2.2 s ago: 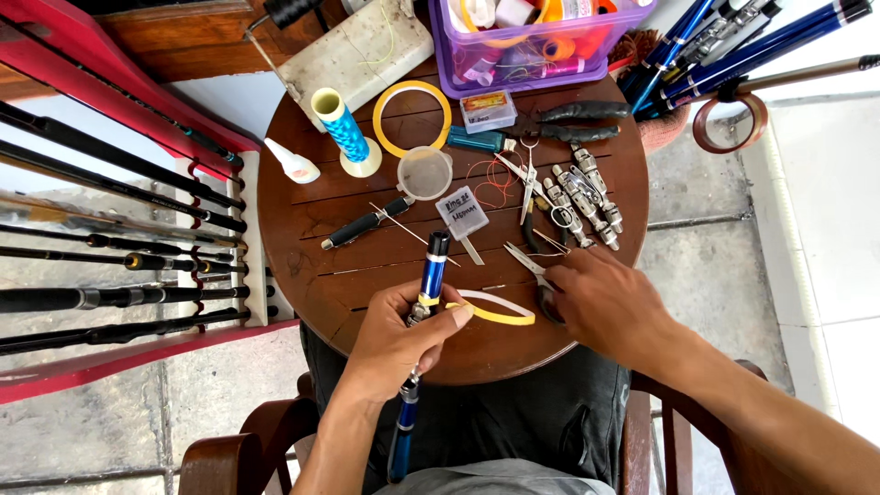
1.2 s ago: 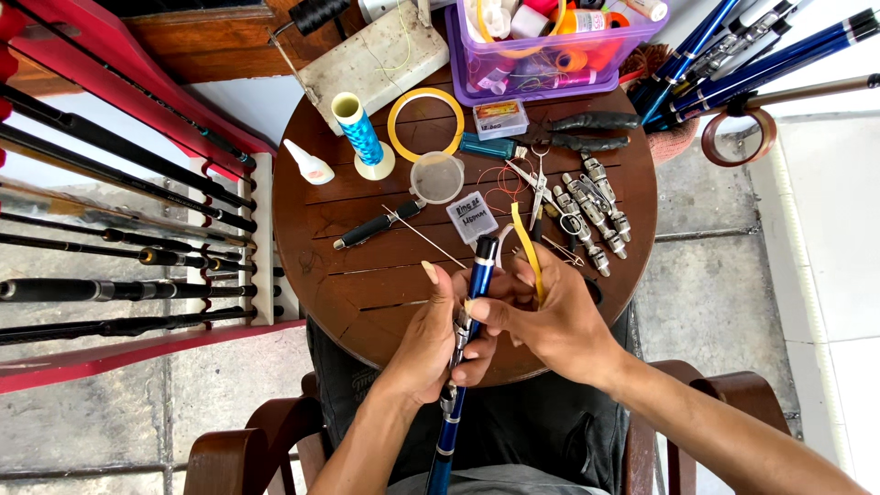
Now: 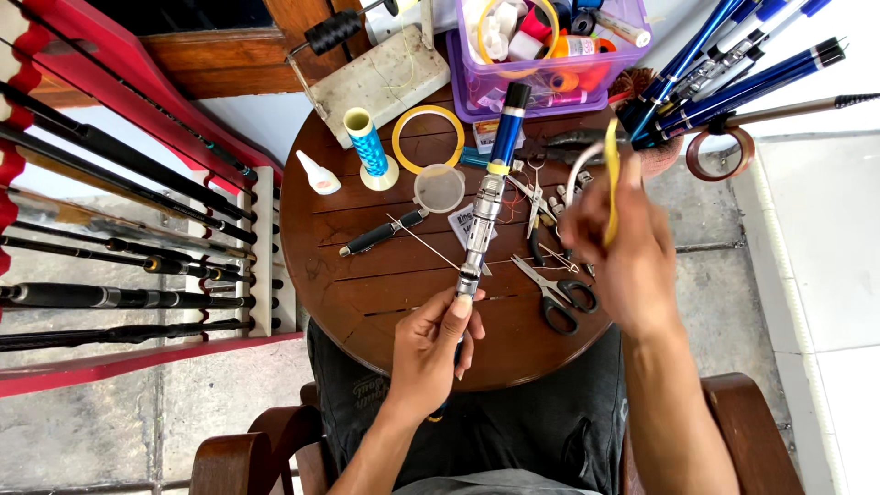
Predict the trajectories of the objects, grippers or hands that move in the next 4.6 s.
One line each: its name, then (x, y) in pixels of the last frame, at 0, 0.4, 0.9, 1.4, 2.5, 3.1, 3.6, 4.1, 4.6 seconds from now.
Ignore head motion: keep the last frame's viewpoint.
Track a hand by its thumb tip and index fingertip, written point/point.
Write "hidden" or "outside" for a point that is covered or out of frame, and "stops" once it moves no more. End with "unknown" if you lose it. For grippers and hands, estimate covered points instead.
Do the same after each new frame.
blue telescopic fishing rod with metal reel seat: (478, 247) (476, 244) (486, 235) (500, 238) (507, 246) stops
thin, nearly used-up yellow tape roll: (597, 183) (560, 273) (546, 290) (543, 311) (550, 327) (546, 320) (546, 334) (558, 330) (563, 308)
left hand: (462, 305)/(484, 294) (478, 307)/(479, 279) (487, 286)/(486, 261) (467, 306)/(469, 298) (457, 304)/(476, 307) (481, 306)/(486, 310) stops
right hand: (632, 164)/(592, 223) (588, 288)/(553, 294) (567, 314)/(548, 309) (537, 329)/(534, 329) (538, 346)/(538, 345) (529, 337)/(532, 335) (539, 356)/(548, 355) (550, 325)/(563, 332) (536, 321)/(541, 316)

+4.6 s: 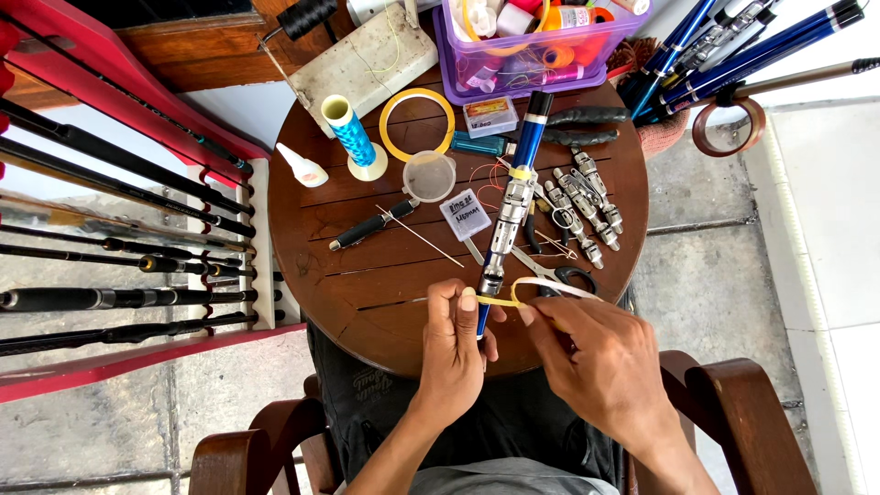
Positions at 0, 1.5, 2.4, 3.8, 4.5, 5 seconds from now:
blue telescopic fishing rod with metal reel seat: (503, 239) (505, 239) (506, 237) (502, 244) (515, 256) (541, 267)
thin, nearly used-up yellow tape roll: (555, 300) (545, 301) (543, 296) (534, 301) (532, 308) (512, 312)
left hand: (468, 299)/(475, 301) (470, 297)/(477, 298) (475, 293)/(481, 294) (467, 304)/(475, 306) (475, 314)/(486, 319) (487, 329)/(491, 332)
right hand: (527, 314)/(533, 308) (513, 306)/(531, 313) (510, 300)/(530, 314) (501, 306)/(527, 331) (500, 318)/(503, 334) (504, 328)/(504, 339)

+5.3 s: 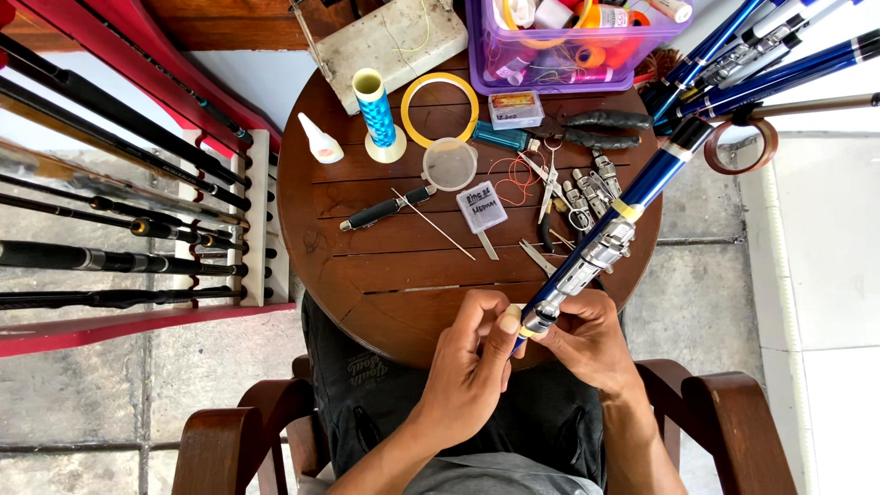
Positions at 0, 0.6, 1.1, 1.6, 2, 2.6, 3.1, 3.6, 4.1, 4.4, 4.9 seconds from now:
blue telescopic fishing rod with metal reel seat: (576, 268) (577, 276) (580, 286) (588, 289) (576, 258) (522, 247) (515, 245) (514, 249) (527, 258) (535, 262) (534, 262)
thin, nearly used-up yellow tape roll: (532, 310) (527, 312) (526, 310) (524, 309) (558, 321) (575, 341) (578, 333) (551, 336) (545, 342) stops
left hand: (512, 320)/(509, 328) (505, 313)/(512, 327) (532, 353)/(532, 319) (523, 343)/(516, 291) (519, 332)/(518, 293) (483, 329)/(488, 294) (478, 334)/(483, 300) (497, 346)/(479, 299) (510, 358)/(494, 307) (514, 367)/(500, 312) (515, 360)/(502, 313)
right hand: (525, 327)/(520, 335) (525, 327)/(519, 338) (532, 334)/(521, 339) (537, 331)/(525, 337) (548, 324)/(541, 346) (578, 367)/(616, 399) (585, 348)/(599, 382) (586, 349)/(575, 350) (592, 314)/(584, 344) (591, 311)/(571, 333) (592, 313)/(566, 324)

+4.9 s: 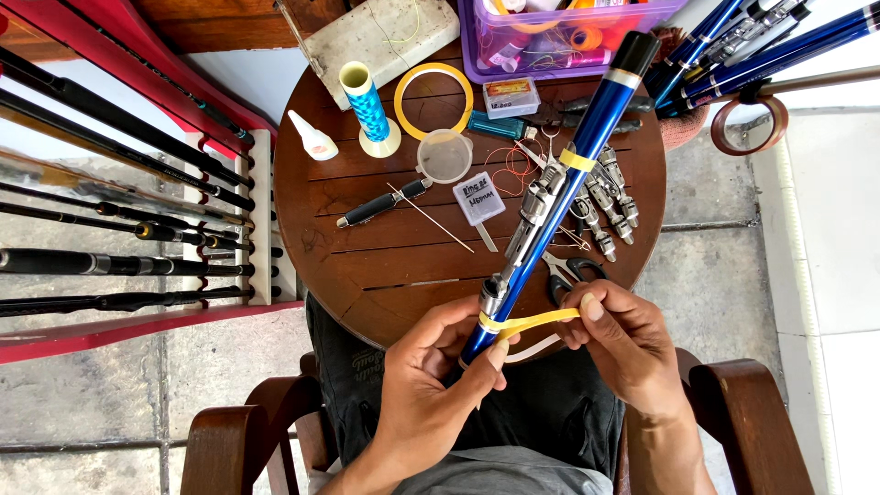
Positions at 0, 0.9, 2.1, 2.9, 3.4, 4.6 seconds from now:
blue telescopic fishing rod with metal reel seat: (525, 252) (523, 255) (514, 264) (532, 267) (513, 279) (473, 270)
thin, nearly used-up yellow tape roll: (538, 334) (568, 325) (560, 348) (552, 327) (537, 310) (542, 308)
left hand: (507, 352)/(494, 305) (510, 352)/(495, 308) (508, 358)/(497, 331) (503, 346)/(501, 322) (489, 339)/(491, 315) (448, 300)/(446, 280)
right hand: (588, 302)/(562, 314) (564, 348)/(573, 337) (562, 361)/(580, 387) (528, 330)/(530, 334) (527, 322)/(524, 322) (599, 300)/(579, 318)

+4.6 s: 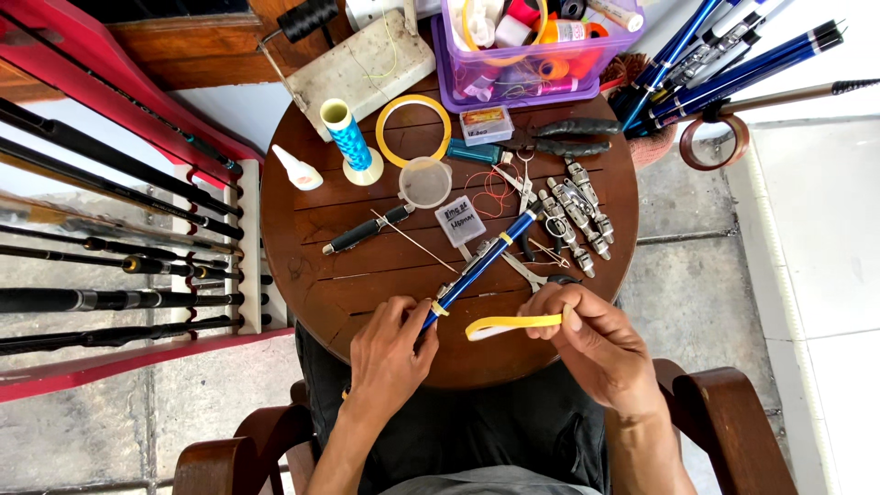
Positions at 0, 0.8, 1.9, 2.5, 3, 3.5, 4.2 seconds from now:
blue telescopic fishing rod with metal reel seat: (454, 292) (449, 272) (437, 279) stops
thin, nearly used-up yellow tape roll: (516, 327) (523, 296) (486, 369) (490, 397) (489, 398) (465, 372) (456, 382)
left hand: (431, 322)/(429, 302) (429, 306)/(422, 285) (447, 346)/(473, 335) (462, 372)/(487, 361) (468, 374)/(491, 363) (463, 363)/(451, 315) (459, 368)/(462, 343)
right hand: (568, 317)/(551, 335) (574, 288)/(562, 295) (536, 336)/(505, 309) (500, 350)/(492, 327) (503, 347)/(496, 332) (497, 340)/(476, 329) (493, 361)/(504, 337)

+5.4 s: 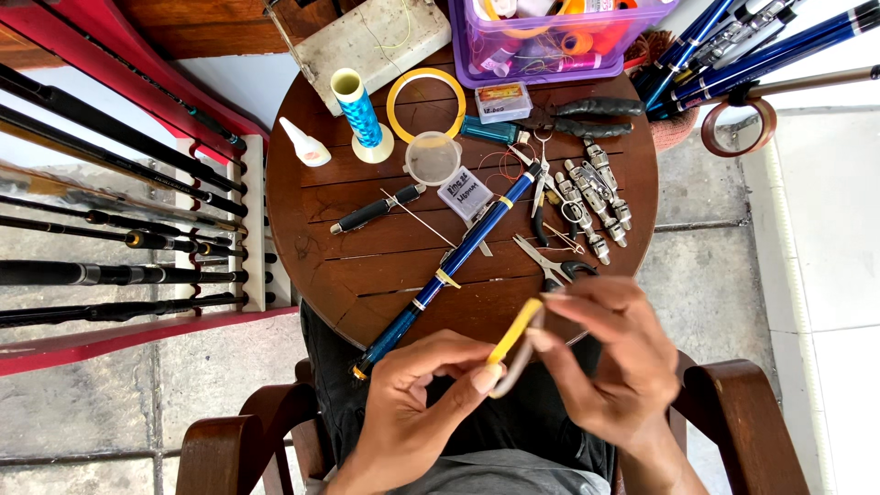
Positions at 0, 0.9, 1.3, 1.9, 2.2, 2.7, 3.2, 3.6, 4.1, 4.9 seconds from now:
thin, nearly used-up yellow tape roll: (516, 348) (485, 304) (496, 306) (507, 338) (515, 376) (514, 400) (511, 410) (506, 398) (506, 395) (515, 362)
left hand: (496, 372)/(505, 357) (494, 355)/(490, 327) (491, 349)/(486, 321) (475, 345)/(476, 321) (479, 357)/(492, 338) (477, 356)/(496, 364) (474, 358)/(489, 376) (472, 354)/(496, 357) (480, 358)/(499, 350) (477, 350)/(498, 337)
right hand: (530, 333)/(554, 301) (512, 351)/(552, 342) (507, 344)/(559, 348) (522, 329)/(555, 327) (514, 339)/(512, 315) (529, 353)/(513, 354) (538, 355)/(518, 368) (536, 368)/(512, 360) (526, 364)/(514, 353) (547, 362)/(523, 336)

